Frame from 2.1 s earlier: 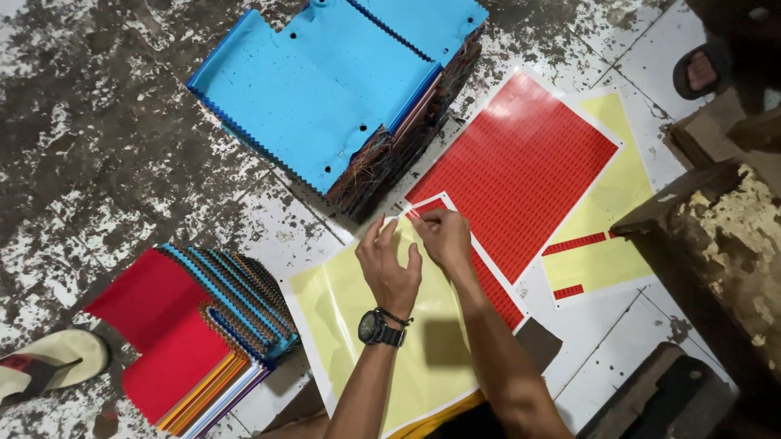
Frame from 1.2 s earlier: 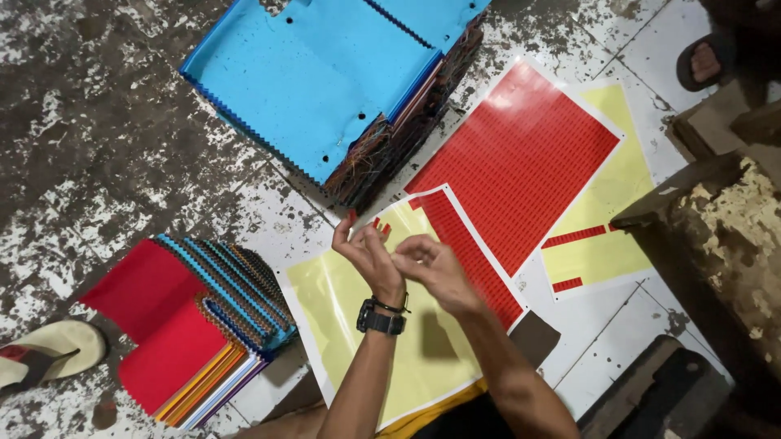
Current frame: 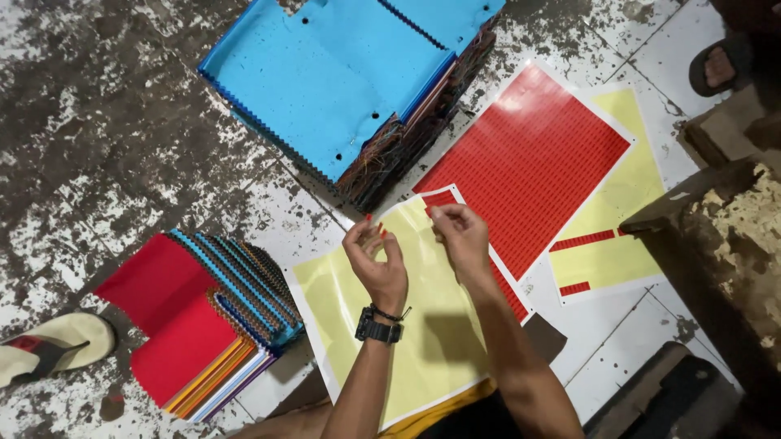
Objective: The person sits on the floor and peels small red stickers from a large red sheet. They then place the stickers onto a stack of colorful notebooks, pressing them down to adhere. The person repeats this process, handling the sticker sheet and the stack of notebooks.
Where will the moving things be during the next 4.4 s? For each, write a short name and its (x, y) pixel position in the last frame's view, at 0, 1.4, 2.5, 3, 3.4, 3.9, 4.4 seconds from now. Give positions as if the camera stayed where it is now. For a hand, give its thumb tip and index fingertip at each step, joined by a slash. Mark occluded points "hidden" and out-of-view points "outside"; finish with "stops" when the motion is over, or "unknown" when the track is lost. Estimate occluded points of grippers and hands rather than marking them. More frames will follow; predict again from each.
multicolored fabric swatch book: (198, 327) (198, 327) (198, 327) (222, 302) (230, 296) stops
small red sticker: hidden hidden (97, 321) (146, 281) (145, 269) (143, 267) hidden
left hand: (388, 235)/(367, 222) (349, 237)/(349, 226) (37, 351)/(97, 321) (149, 299)/(151, 287) (155, 291)/(147, 280) (150, 299)/(145, 276) (128, 307)/(100, 276)
right hand: (434, 214)/(437, 210) (402, 289)/(402, 285) (114, 311)/(108, 310) (151, 280)/(147, 283) (158, 271)/(156, 270) (169, 270)/(166, 267) (157, 245)/(179, 242)

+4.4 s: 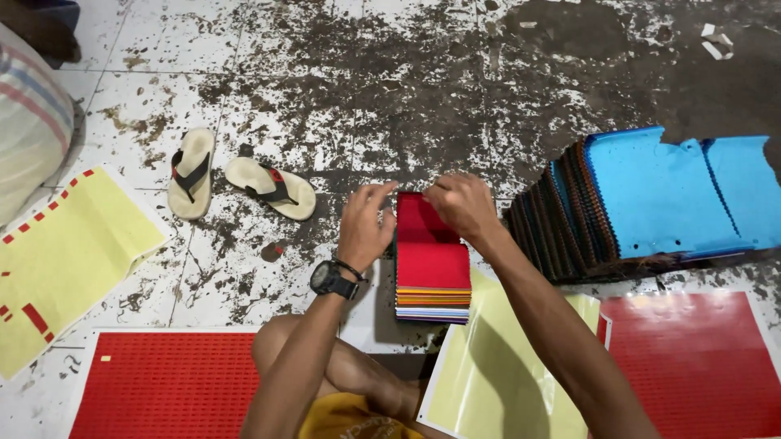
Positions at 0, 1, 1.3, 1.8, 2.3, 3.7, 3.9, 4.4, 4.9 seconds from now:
left hand: (387, 212)/(395, 183) (394, 212)/(400, 182) (397, 213)/(400, 206) (396, 209)/(406, 200) (375, 194)/(376, 163) (390, 212)/(407, 200) (369, 196)/(385, 174) (386, 193)/(394, 170) (386, 198)/(395, 188)
right hand: (430, 193)/(440, 202) (422, 216)/(417, 215) (420, 207)/(417, 207) (428, 206)/(432, 198) (430, 224)/(429, 221) (429, 201)/(424, 185) (431, 192)/(442, 205) (420, 212)/(416, 205) (421, 207)/(418, 208)

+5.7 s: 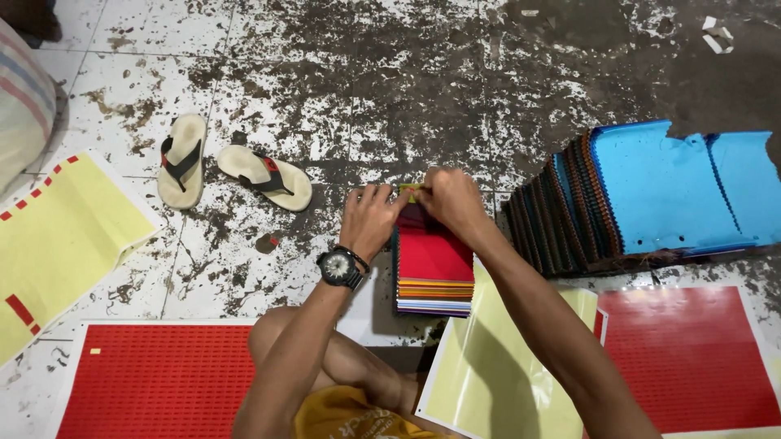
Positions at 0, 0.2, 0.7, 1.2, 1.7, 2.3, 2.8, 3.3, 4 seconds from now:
left hand: (392, 201)/(407, 193) (391, 202)/(404, 196) (402, 172)/(408, 163) (376, 168)/(377, 167) (387, 204)/(397, 195) (392, 198)/(405, 194) (407, 167)/(417, 163) (397, 154)/(405, 159) (398, 208)/(400, 203)
right hand: (423, 200)/(429, 195) (429, 194)/(427, 187) (417, 213)/(409, 205) (420, 200)/(417, 201) (417, 198)/(413, 196) (434, 194)/(433, 188) (418, 214)/(410, 204) (415, 217)/(410, 213) (421, 200)/(419, 200)

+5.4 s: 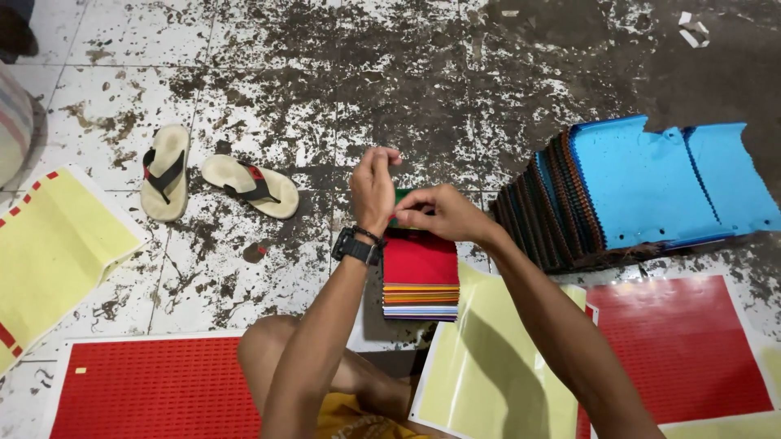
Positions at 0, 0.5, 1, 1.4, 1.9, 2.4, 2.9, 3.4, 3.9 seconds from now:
small red sticker: (393, 216) (395, 202) (396, 196) (395, 196) (396, 197) hidden hidden hidden hidden
left hand: (382, 153)/(401, 158) (352, 154)/(357, 148) (371, 206)/(379, 200) (375, 205)/(389, 201) (379, 205)/(392, 201) (367, 211)/(386, 186) (375, 225)/(390, 199) (383, 219)/(387, 199) (382, 220)/(390, 205)
right hand: (399, 221)/(391, 214) (405, 212)/(400, 210) (404, 201)/(403, 199) (401, 202)/(397, 200) (413, 200)/(414, 195) (415, 197)/(425, 206) (421, 229)/(399, 190) (418, 224)/(393, 188) (421, 232)/(406, 228)

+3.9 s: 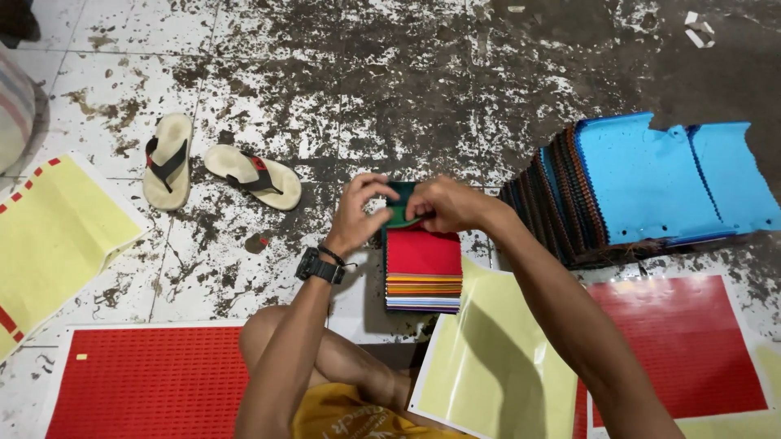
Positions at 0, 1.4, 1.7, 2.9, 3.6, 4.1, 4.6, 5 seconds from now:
red sticker sheet with yellow peeled patches: (160, 400) (160, 400) (160, 400) (145, 406) (108, 408) (94, 397) (208, 381) (200, 378)
full red sticker sheet with white border: hidden hidden hidden hidden (191, 413) (160, 368) (173, 344) (173, 344)
left hand: (387, 212)/(395, 197) (417, 249)/(422, 246) (313, 298)/(319, 294) outside (192, 435)/outside (197, 397)/(200, 413) (203, 407)/(189, 395) (181, 429)/(157, 400)
right hand: (425, 225)/(411, 221) (553, 289)/(551, 277) (499, 339)/(497, 329) (245, 325)/(246, 309) (177, 334)/(178, 323) (192, 294)/(193, 281) (309, 294)/(310, 268) (331, 328)/(336, 294)

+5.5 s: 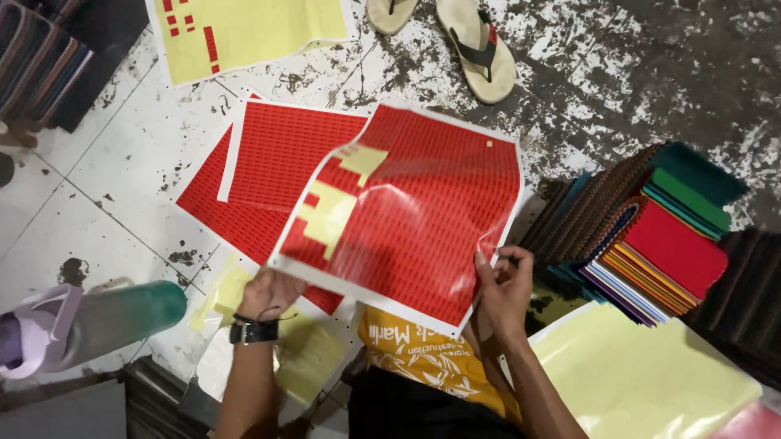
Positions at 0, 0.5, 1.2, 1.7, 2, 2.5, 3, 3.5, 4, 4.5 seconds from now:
red sticker sheet with yellow peeled patches: (409, 217) (403, 187) (431, 174) (440, 173) (440, 174) (446, 178) (444, 178) (439, 184) (454, 191) (453, 192)
left hand: (327, 253)/(326, 218) (354, 242)/(347, 218) (434, 263)/(442, 248) (435, 267)/(446, 254) (439, 275)/(448, 262) (442, 278)/(453, 261) (453, 267)/(450, 261) (440, 276)/(454, 256) (437, 285)/(450, 256) (436, 285)/(450, 258)
right hand: (478, 256)/(500, 252) (448, 280)/(458, 259) (434, 284)/(455, 255) (445, 282)/(453, 272) (442, 282)/(455, 268) (453, 279)/(459, 276) (439, 285)/(453, 264) (444, 305)/(453, 296) (442, 300)/(452, 289) (444, 297)/(450, 287)

